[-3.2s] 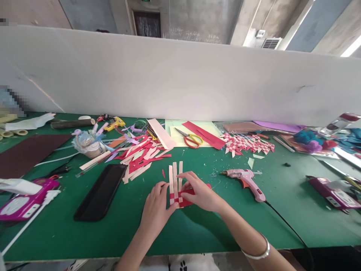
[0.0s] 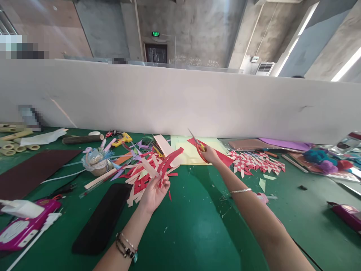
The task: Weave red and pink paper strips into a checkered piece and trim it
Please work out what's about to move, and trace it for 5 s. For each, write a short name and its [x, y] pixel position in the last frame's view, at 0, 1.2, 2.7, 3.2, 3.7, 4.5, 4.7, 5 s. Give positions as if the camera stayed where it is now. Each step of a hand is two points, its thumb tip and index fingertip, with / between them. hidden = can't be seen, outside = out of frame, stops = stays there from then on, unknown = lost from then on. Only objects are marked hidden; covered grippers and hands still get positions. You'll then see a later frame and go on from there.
red and pink woven paper piece: [162, 167] [170, 175] [172, 180] [170, 179] [164, 178] [172, 177] stops
scissors with red and yellow handles: [199, 146] [203, 199] [206, 204] [205, 204] [210, 192] [207, 200] stops
left hand: [162, 175]/[160, 174] [171, 176]/[170, 177] [176, 178]/[176, 176] [176, 179]/[174, 179] [171, 176]/[169, 177] [177, 180]/[176, 178] [175, 179]/[173, 176] [174, 179]/[173, 179]
right hand: [198, 151]/[200, 151] [200, 205]/[209, 204] [199, 210]/[213, 212] [198, 210]/[213, 212] [206, 200]/[214, 203] [203, 207]/[214, 206] [202, 207]/[212, 205] [201, 207]/[210, 205]

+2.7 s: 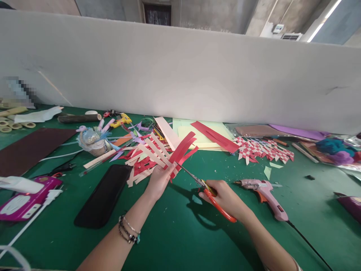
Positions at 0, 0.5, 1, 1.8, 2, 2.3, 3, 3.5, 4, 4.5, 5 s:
red and pink woven paper piece: [172, 163] [170, 163] [163, 161] [172, 161] [170, 161] [171, 161] [171, 164] [171, 164] [170, 164] [164, 162] [148, 154]
scissors with red and yellow handles: [206, 188] [205, 189] [212, 178] [207, 185] [207, 185] [206, 184] [206, 187] [204, 188] [206, 189] [213, 179] [216, 179]
left hand: [176, 162]/[176, 160] [176, 163]/[174, 162] [170, 159]/[169, 161] [177, 164]/[176, 162] [175, 163]/[173, 159] [174, 163]/[173, 163] [174, 164]/[173, 167] [175, 164]/[174, 165] [174, 164]/[174, 166] [169, 161]/[168, 161] [149, 150]/[148, 151]
right hand: [199, 194]/[213, 197] [198, 194]/[213, 196] [207, 186]/[215, 188] [203, 191]/[215, 191] [202, 191]/[212, 190] [201, 191]/[210, 190] [200, 193]/[210, 193] [199, 195]/[210, 195] [199, 195]/[212, 197] [206, 184]/[218, 190] [216, 176]/[213, 190]

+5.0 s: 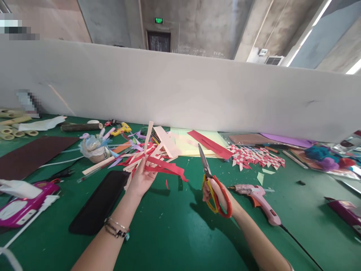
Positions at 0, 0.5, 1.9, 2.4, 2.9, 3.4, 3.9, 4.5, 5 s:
red and pink woven paper piece: [147, 160] [125, 157] [175, 181] [184, 178] [196, 167] [199, 165] [202, 163] stops
scissors with red and yellow handles: [210, 182] [208, 181] [228, 177] [217, 181] [230, 178] [234, 177] [237, 179] [237, 179] [238, 182]
left hand: [148, 155]/[147, 157] [121, 150]/[126, 159] [179, 183]/[169, 188] [179, 181]/[178, 181] [169, 172]/[167, 176] [167, 171]/[163, 176] [168, 173]/[166, 171] [165, 168]/[163, 170] [186, 190]/[190, 184]
right hand: [209, 179]/[208, 194] [212, 175]/[205, 193] [208, 178]/[215, 180] [201, 189]/[209, 187] [211, 180]/[220, 183] [214, 178]/[222, 181] [216, 177]/[223, 180] [216, 178]/[223, 179] [215, 182]/[223, 181]

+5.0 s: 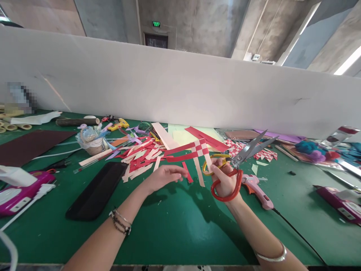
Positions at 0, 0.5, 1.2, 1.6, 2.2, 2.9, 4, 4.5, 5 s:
red and pink woven paper piece: [199, 149] [188, 158] [192, 166] [194, 169] [192, 170] [163, 145] [166, 146] stops
scissors with red and yellow handles: [232, 166] [214, 171] [211, 173] [212, 173] [213, 173] [199, 184] stops
left hand: [183, 175]/[187, 171] [183, 164]/[186, 169] [188, 170]/[190, 169] [188, 173]/[189, 176] [187, 171]/[181, 181] [158, 148]/[156, 162] [162, 152]/[161, 163] [161, 151]/[159, 164] [158, 150]/[157, 164]
right hand: [211, 166]/[218, 167] [194, 175]/[203, 175] [194, 176]/[195, 178] [193, 176]/[190, 170] [196, 176]/[197, 184] [192, 186]/[205, 189] [191, 186]/[206, 189] [191, 188]/[206, 190] [191, 189]/[206, 190]

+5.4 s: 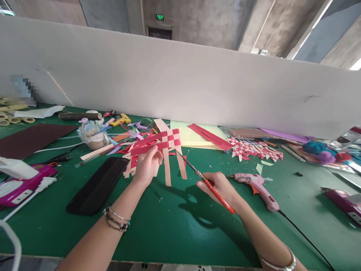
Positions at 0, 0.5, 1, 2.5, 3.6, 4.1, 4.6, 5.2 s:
red and pink woven paper piece: [169, 140] [162, 135] [171, 139] [171, 137] [206, 163] [189, 155] [165, 137] [167, 139]
scissors with red and yellow handles: [204, 180] [205, 178] [201, 183] [202, 183] [227, 164] [218, 166] [204, 181] [203, 181]
left hand: [159, 145]/[159, 155] [155, 142]/[156, 149] [162, 145]/[162, 153] [160, 143]/[160, 156] [185, 168]/[189, 171] [185, 160]/[182, 172] [165, 145]/[163, 155] [167, 147]/[165, 159]
right hand: [195, 184]/[212, 187] [195, 183]/[211, 185] [191, 189]/[207, 188] [193, 186]/[210, 189] [208, 166]/[211, 172] [203, 169]/[205, 178] [193, 183]/[207, 185] [193, 182]/[208, 185]

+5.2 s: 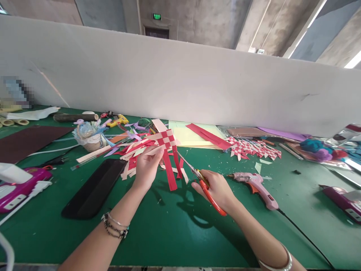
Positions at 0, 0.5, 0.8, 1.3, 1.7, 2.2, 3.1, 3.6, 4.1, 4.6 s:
left hand: [165, 148]/[163, 160] [165, 149]/[165, 157] [166, 149]/[166, 158] [164, 149]/[166, 158] [164, 149]/[165, 157] [163, 149]/[164, 154] [159, 144]/[159, 153] [159, 144]/[164, 147] [159, 143]/[166, 146] [163, 146]/[169, 148]
right hand: [192, 183]/[207, 185] [192, 182]/[207, 186] [192, 182]/[208, 186] [192, 183]/[209, 187] [193, 183]/[210, 186] [194, 183]/[211, 186] [193, 192]/[207, 186] [193, 191]/[207, 188] stops

